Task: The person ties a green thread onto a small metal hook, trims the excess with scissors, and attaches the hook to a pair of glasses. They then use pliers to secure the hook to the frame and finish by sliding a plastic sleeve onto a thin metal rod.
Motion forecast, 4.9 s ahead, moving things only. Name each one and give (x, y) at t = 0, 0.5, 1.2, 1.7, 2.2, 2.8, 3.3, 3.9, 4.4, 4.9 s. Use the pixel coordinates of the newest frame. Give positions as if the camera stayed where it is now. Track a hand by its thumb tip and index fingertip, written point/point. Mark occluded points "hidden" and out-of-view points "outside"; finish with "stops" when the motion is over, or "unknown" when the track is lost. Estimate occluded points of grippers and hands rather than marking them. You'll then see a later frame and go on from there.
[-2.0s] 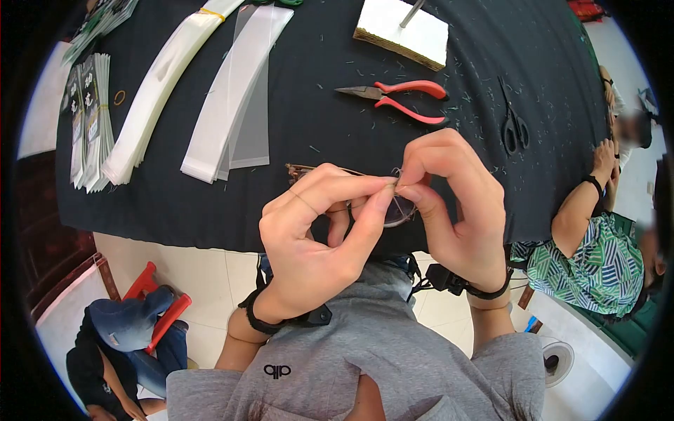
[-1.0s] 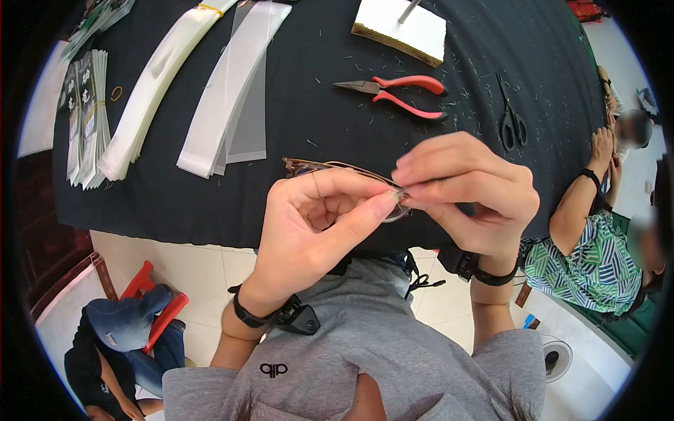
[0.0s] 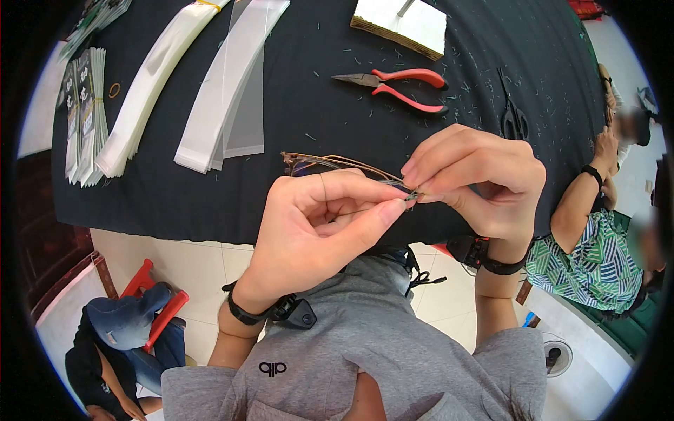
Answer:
red-handled pliers: (389, 84) (389, 84) (389, 84) (389, 84) (421, 84) (402, 178) (404, 172) (440, 105) stops
black scissors: (511, 111) (511, 111) (511, 111) (511, 111) (511, 111) (511, 111) (511, 111) (511, 111) (507, 116) (517, 125)
green thread with small hook: (412, 196) (405, 191) (388, 180) (366, 171) (348, 169) (353, 175) (354, 169) (354, 159) (358, 164) (383, 183)
left hand: (388, 211)/(397, 193) (384, 202)/(389, 193) (370, 194)/(381, 177) (350, 186)/(358, 174) (334, 184)/(342, 172) (343, 191)/(347, 176) (343, 184)/(344, 174) (342, 176)/(349, 162) (347, 178)/(351, 163) (367, 199)/(375, 184)
right hand: (427, 194)/(430, 191) (416, 192)/(423, 177) (408, 186)/(408, 182) (414, 113)/(424, 97) (434, 119)/(447, 111) (404, 209)/(417, 196) (405, 199)/(415, 190) (441, 130)/(453, 125) (509, 125)/(515, 121) (518, 136)/(530, 135)

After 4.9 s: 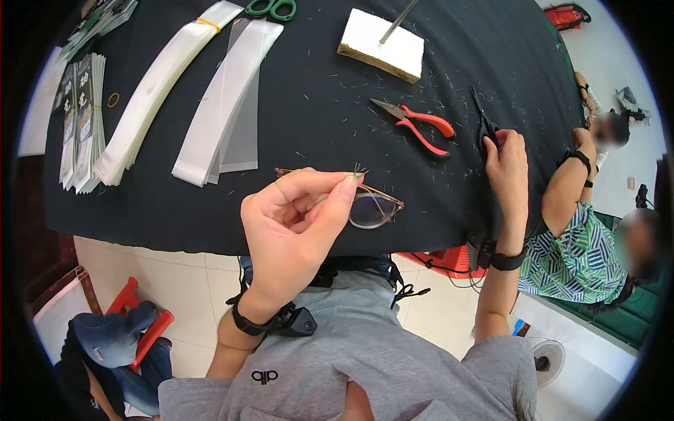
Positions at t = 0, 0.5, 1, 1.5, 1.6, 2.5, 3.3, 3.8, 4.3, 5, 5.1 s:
black scissors: (484, 124) (503, 136) (483, 151) (408, 170) (406, 170) (410, 176) (418, 153) (401, 172) (400, 175) (469, 129) (481, 117)
green thread with small hook: (358, 174) (359, 168) (367, 169) (371, 172) (371, 172) (375, 179) (352, 155) (364, 165) (362, 168) (358, 155) (358, 157)
left hand: (344, 189)/(351, 175) (344, 183)/(351, 169) (357, 183)/(361, 172) (359, 186)/(362, 173) (360, 189)/(363, 175) (366, 191)/(370, 176) (337, 170)/(343, 157) (352, 181)/(357, 168) (351, 183)/(353, 175) (347, 170)/(350, 159) (343, 173)/(348, 160)
right hand: (489, 137)/(501, 136) (502, 137)/(505, 129) (440, 222)/(466, 132) (392, 211)/(426, 157) (391, 215)/(427, 159) (424, 199)/(430, 164) (396, 191)/(427, 144) (387, 207)/(421, 170) (378, 207)/(417, 177) (456, 135)/(476, 139) (473, 131)/(485, 129)

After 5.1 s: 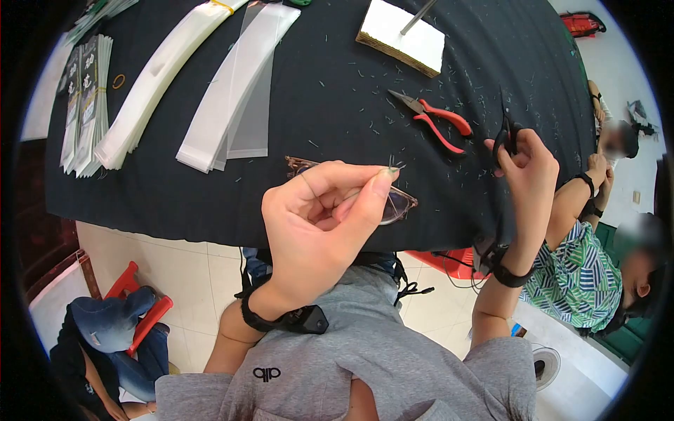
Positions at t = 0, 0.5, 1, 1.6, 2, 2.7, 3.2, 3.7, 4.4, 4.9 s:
green thread with small hook: (393, 169) (428, 202) (438, 202) (448, 194) (427, 204) (451, 209) hidden hidden hidden hidden
left hand: (375, 186)/(382, 171) (409, 212)/(415, 198) (424, 214)/(429, 196) (432, 207)/(439, 194) (410, 216)/(414, 197) (403, 208)/(432, 171) outside unknown
right hand: (497, 143)/(509, 142) (472, 175)/(477, 159) (451, 213)/(464, 187) (473, 175)/(485, 170) (429, 214)/(431, 183) (466, 209)/(475, 203) unknown

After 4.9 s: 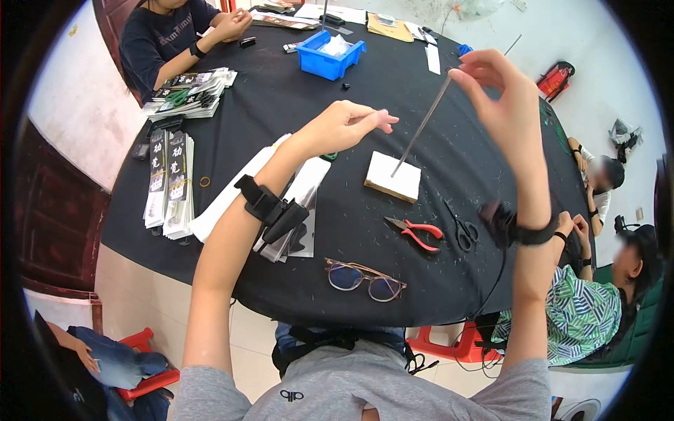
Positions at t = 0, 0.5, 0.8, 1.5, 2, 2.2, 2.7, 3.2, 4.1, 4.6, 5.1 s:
clear plastic sleeve: (303, 238) (303, 238) (303, 238) (323, 211) (433, 185) (527, 112) (486, 52) (501, 29) (488, 25) (467, 62) (436, 87)
left hand: (384, 116)/(390, 125) (391, 116)/(395, 131) (389, 116)/(393, 130) (389, 114)/(391, 128) (388, 112)/(390, 126) (394, 117)/(395, 130) (396, 118)/(397, 133) (397, 119)/(398, 134) (398, 119)/(401, 135) (385, 113)/(394, 135) (362, 100)/(371, 108)
right hand: (459, 69)/(469, 65) (305, 191)/(313, 166) (302, 196)/(308, 167) (321, 184)/(320, 163) (440, 149)/(435, 139) (501, 109)/(489, 100) (491, 54)/(476, 47) (481, 37)/(471, 38) (466, 37)/(464, 41) (432, 101)/(430, 100) (410, 133)/(410, 133)

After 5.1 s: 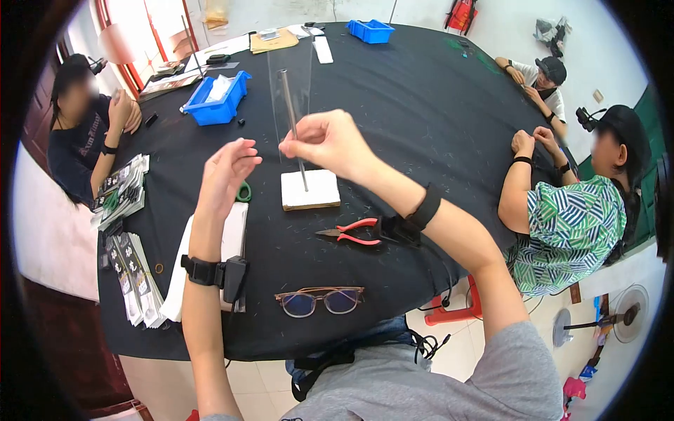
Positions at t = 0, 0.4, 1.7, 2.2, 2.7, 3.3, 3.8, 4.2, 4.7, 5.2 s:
clear plastic sleeve: (291, 89) (289, 113) (85, 68) (151, 122) (212, 164) (200, 179) (200, 179) (200, 179) hidden hidden
green thread with small hook: hidden hidden hidden hidden hidden hidden hidden (429, 124) (373, 186) (319, 168)
left hand: (237, 138)/(251, 140) (281, 88)/(283, 80) (79, 82)/(71, 86) (209, 161)/(206, 161) (213, 172)/(211, 171) (155, 174)/(164, 139) (114, 185)/(125, 148) (131, 156)/(142, 128) (315, 174)/(337, 141) (300, 172)/(300, 168)
right hand: (287, 147)/(289, 147) (292, 167)/(295, 167) (380, 190)/(373, 175) (422, 203)/(418, 197) (446, 164)/(445, 160) (439, 137)/(443, 136) (421, 130)/(441, 125) (426, 117)/(429, 117) (368, 178)/(369, 172) (318, 181)/(323, 174)

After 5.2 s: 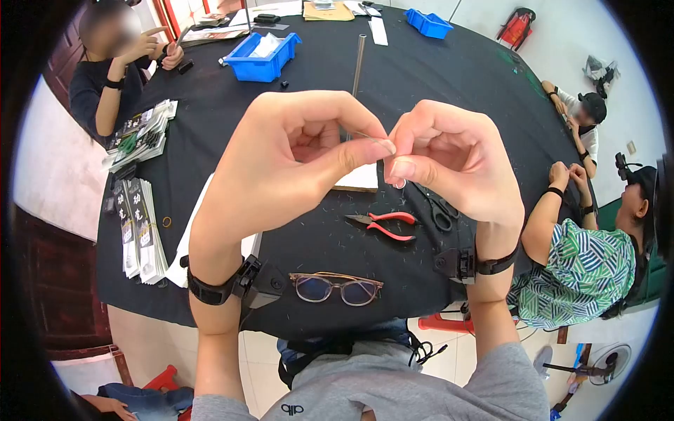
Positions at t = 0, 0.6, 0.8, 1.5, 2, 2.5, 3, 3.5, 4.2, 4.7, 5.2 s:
green thread with small hook: (392, 154) (375, 181) (377, 176) (373, 177) (371, 181) (386, 170) (381, 179) (382, 166) (376, 179) (393, 203) (360, 253)
left hand: (367, 153)/(367, 148) (372, 160)/(364, 164) stops
right hand: (391, 169)/(397, 162) (380, 176)/(384, 170) (381, 189)/(379, 175) (361, 215)/(363, 200) (381, 201)/(385, 183) (394, 196)/(392, 174) (398, 194)/(388, 185) (379, 214)/(381, 202) (372, 200)/(374, 185) (412, 223)/(415, 207) (406, 258)/(403, 243)

